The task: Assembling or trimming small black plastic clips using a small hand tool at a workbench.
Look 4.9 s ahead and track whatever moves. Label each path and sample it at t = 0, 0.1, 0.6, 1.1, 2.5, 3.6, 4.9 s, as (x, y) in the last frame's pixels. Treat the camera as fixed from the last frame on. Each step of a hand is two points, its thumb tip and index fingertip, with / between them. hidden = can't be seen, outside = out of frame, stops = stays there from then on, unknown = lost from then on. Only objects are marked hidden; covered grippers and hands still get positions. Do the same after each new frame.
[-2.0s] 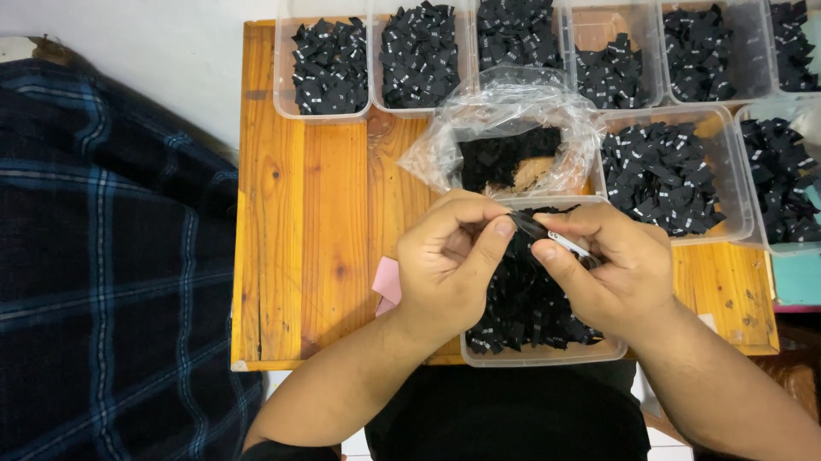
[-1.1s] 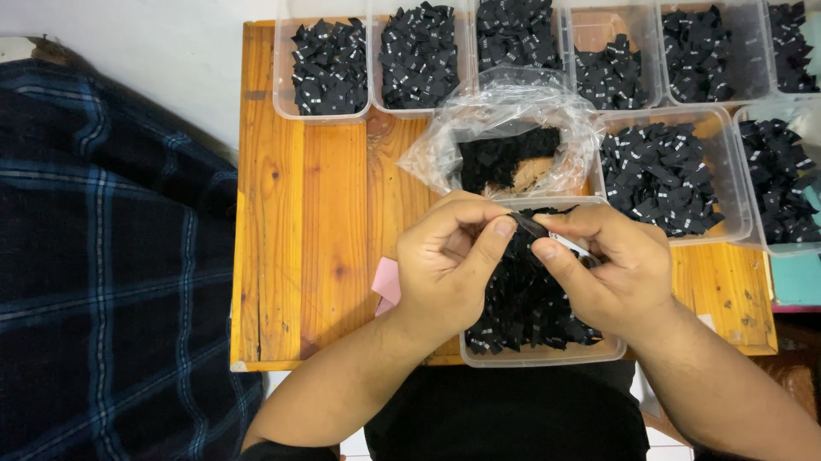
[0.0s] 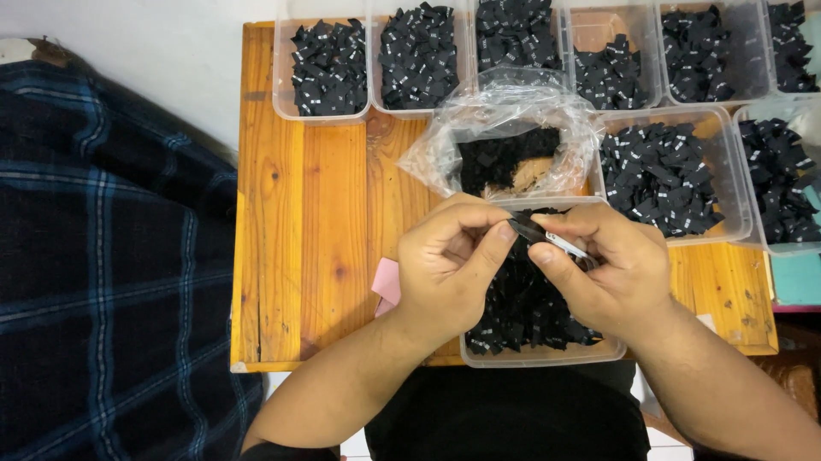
metal thread snips: (557, 241) (557, 241) (557, 241) (572, 207) (572, 213) (577, 215) (534, 224)
small black fabric label: (511, 222) (511, 222) (510, 221) (513, 208) (522, 216) (528, 215) (511, 212)
left hand: (509, 226)/(511, 224) (511, 225)/(513, 226) (509, 225)/(510, 226) (508, 214)/(514, 204) (513, 222)/(498, 206) (524, 223)/(523, 215) (508, 217)/(510, 202)
right hand: (540, 248)/(549, 222) (539, 248)/(549, 223) (537, 248)/(549, 225) (577, 219)/(577, 197) (534, 219)/(532, 208) (539, 215)/(541, 211) (532, 224)/(522, 231)

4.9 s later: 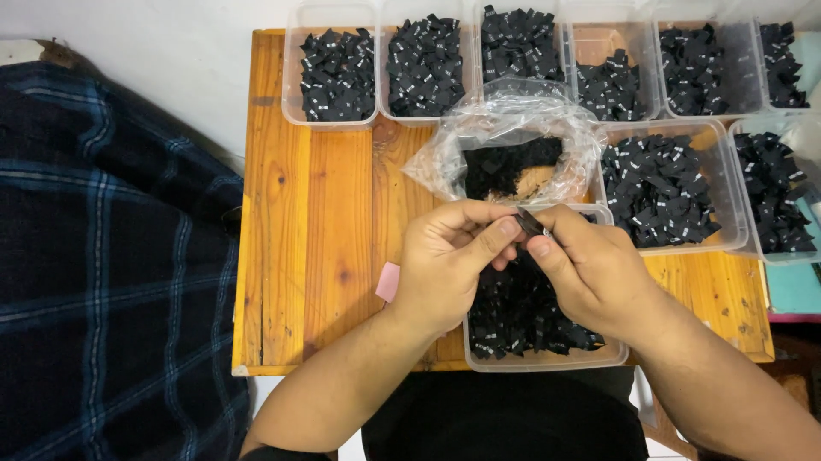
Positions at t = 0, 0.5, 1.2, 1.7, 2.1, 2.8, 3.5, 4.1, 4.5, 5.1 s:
metal thread snips: (539, 229) (537, 231) (537, 235) (535, 234) (537, 235) (532, 231) (525, 208) (576, 197) (573, 203) (698, 149)
small black fabric label: (517, 218) (516, 218) (518, 223) (518, 224) (519, 226) (517, 224) (511, 205) (514, 203) (521, 210) (603, 145)
left hand: (514, 222)/(517, 208) (513, 221)/(518, 212) (516, 227)/(520, 218) (516, 228)/(520, 220) (520, 228)/(523, 220) (519, 226)/(520, 218) (508, 208)/(510, 202) (504, 208)/(515, 190) (511, 216)/(522, 195) (481, 194)/(487, 170)
right hand: (537, 230)/(526, 237) (539, 227)/(527, 240) (539, 239)/(532, 247) (538, 242)/(533, 250) (540, 241)/(533, 249) (539, 241)/(532, 248) (540, 208)/(528, 244) (556, 198)/(552, 192) (554, 197)/(553, 191) (658, 139)/(658, 144)

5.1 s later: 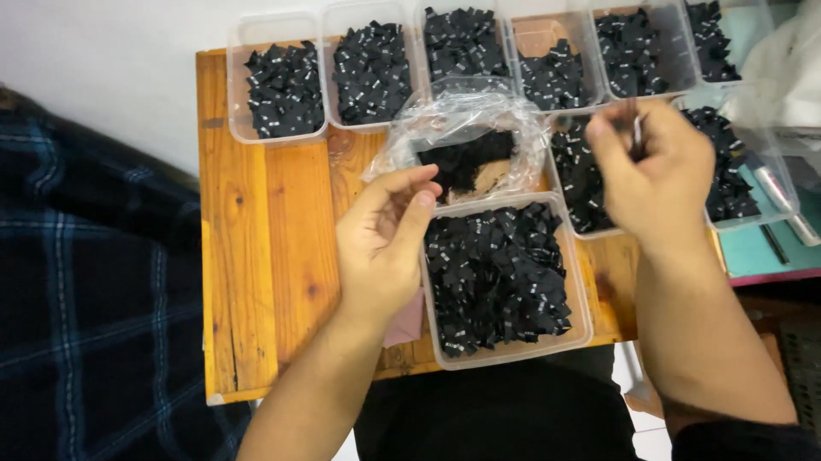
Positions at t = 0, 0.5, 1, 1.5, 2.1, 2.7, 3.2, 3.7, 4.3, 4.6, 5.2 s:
metal thread snips: (636, 131) (639, 87) (592, 145) (585, 215) (564, 241) (567, 248) (581, 264) (617, 251) (598, 250) (603, 244) (554, 244)
small black fabric label: (548, 135) (601, 84) hidden hidden hidden hidden hidden hidden hidden hidden hidden
small black fabric label: hidden hidden hidden hidden (474, 265) (498, 260) (523, 245) (552, 241) (541, 244) (545, 240) (522, 242)
left hand: (429, 196)/(433, 172) (449, 201)/(456, 189) (457, 234)/(466, 237) (458, 299)/(439, 283) (461, 269)/(450, 281) (500, 279)/(496, 250) (515, 249)/(512, 249) (547, 251)/(544, 242) (541, 251)/(545, 245) (541, 247)/(541, 240) (516, 248)/(514, 249)
right hand: (599, 124)/(600, 129) (623, 78)/(628, 106) (574, 141)/(566, 122) (558, 199)/(541, 186) (525, 241)/(515, 220) (525, 254)/(521, 252) (534, 244)/(529, 239) (567, 251)/(557, 235) (547, 240)/(544, 243) (551, 237)/(549, 242) (551, 254)/(533, 253)

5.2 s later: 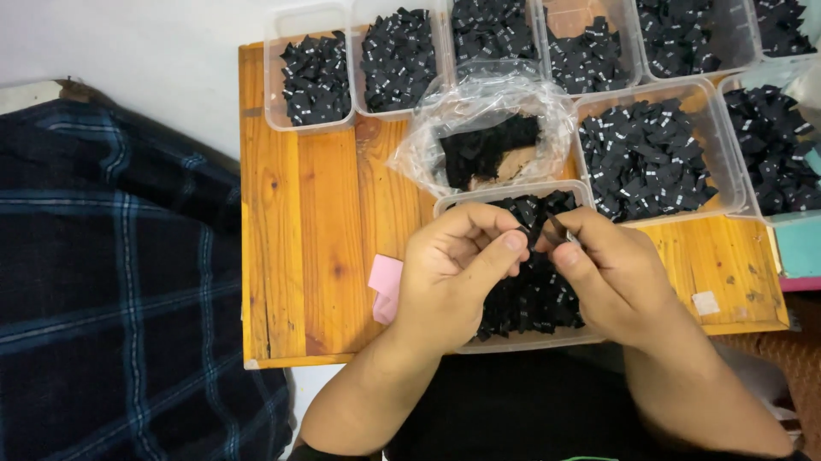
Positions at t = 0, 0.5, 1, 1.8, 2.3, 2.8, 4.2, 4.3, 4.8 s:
metal thread snips: (567, 236) (565, 255) (562, 259) (548, 258) (550, 239) (541, 250) (518, 226) (509, 214) (493, 182)
small black fabric label: (523, 232) (530, 255) (529, 262) (515, 253) (506, 232) (507, 234) (498, 215) (493, 205) (477, 172)
left hand: (519, 237)/(518, 238) (527, 256)/(527, 265) (525, 260)/(532, 257) (511, 255)/(516, 252) (501, 237)/(508, 230) (505, 242)/(510, 238) (499, 218)/(502, 214) (491, 212)/(495, 209) (475, 178)/(479, 179)
right hand: (563, 246)/(547, 244) (554, 268)/(545, 257) (547, 275)/(538, 255) (536, 271)/(527, 261) (549, 248)/(537, 253) (536, 258)/(525, 261) (526, 227)/(516, 249) (519, 213)/(513, 239) (505, 184)/(507, 218)

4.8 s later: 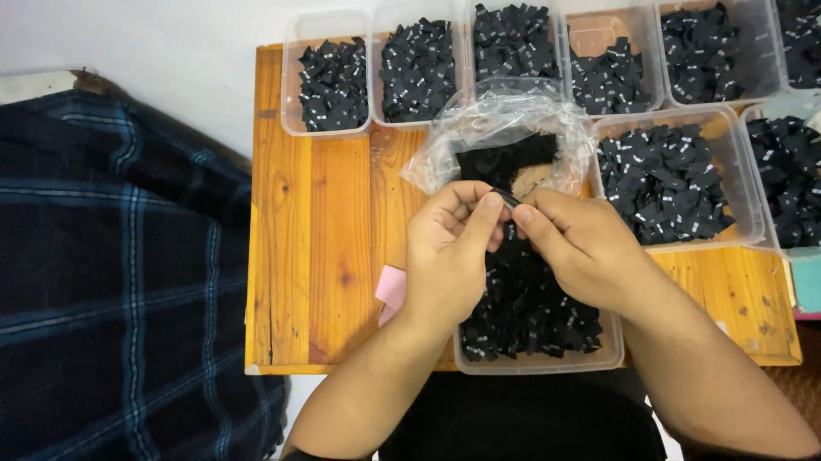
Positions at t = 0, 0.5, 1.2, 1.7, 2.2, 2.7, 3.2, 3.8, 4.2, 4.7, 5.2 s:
metal thread snips: (511, 201) (504, 191) (520, 181) (531, 181) (541, 182) (577, 196) (574, 204) (584, 202) (543, 212) (533, 220) (532, 222)
small black fabric label: (496, 192) (491, 183) (499, 182) (465, 178) (459, 188) (495, 202) (513, 209) (521, 208) (517, 208) (517, 211) (517, 216)
left hand: (494, 198)/(498, 199) (489, 188)/(495, 190) (496, 187)/(498, 182) (463, 185)/(464, 173) (456, 191)/(452, 180) (490, 211)/(487, 207) (522, 216)/(510, 182) (517, 213)/(520, 191) (511, 209)/(517, 199) (509, 210)/(515, 203) (511, 217)/(512, 207)
right hand: (523, 205)/(522, 238) (516, 190)/(518, 235) (533, 185)/(527, 236) (537, 190)/(539, 163) (540, 187)/(526, 154) (533, 198)/(539, 203) (529, 212)/(532, 208) (551, 206)/(543, 204) (552, 212)/(524, 233) (538, 225)/(526, 243) (536, 226)/(527, 246)

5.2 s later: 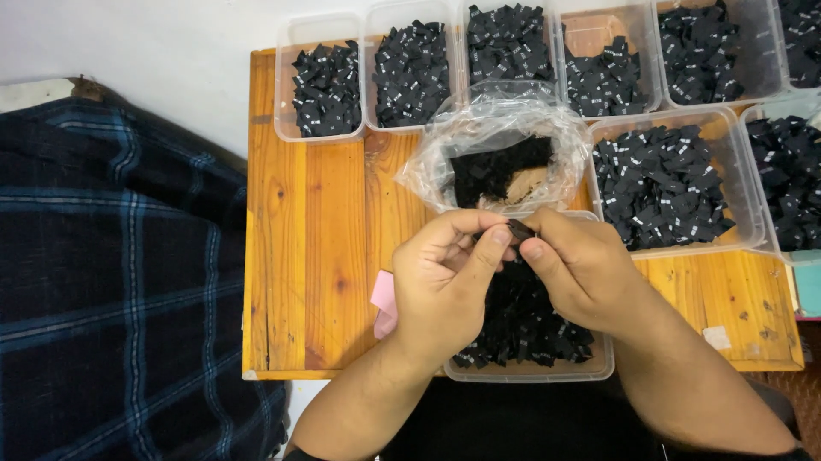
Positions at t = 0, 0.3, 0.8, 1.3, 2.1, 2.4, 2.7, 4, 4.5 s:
metal thread snips: (525, 232) (523, 231) (526, 233) (524, 235) (577, 198) (598, 202) (591, 215) outside outside
small black fabric label: (508, 227) (509, 226) (511, 231) (508, 233) (501, 217) (505, 216) (528, 231) hidden hidden
left hand: (502, 229)/(504, 218) (501, 228)/(503, 217) (504, 232)/(509, 222) (503, 237)/(506, 229) (472, 218)/(505, 199) (494, 224)/(512, 202) (516, 238)/(530, 225) (514, 235)/(520, 217) (475, 229)/(491, 224)
right hand: (528, 237)/(521, 255) (530, 233)/(520, 256) (530, 235)/(520, 255) (527, 240)/(520, 256) (590, 195)/(542, 203) (569, 204)/(556, 189) (553, 222)/(551, 202) outside (802, 58)/(795, 31)

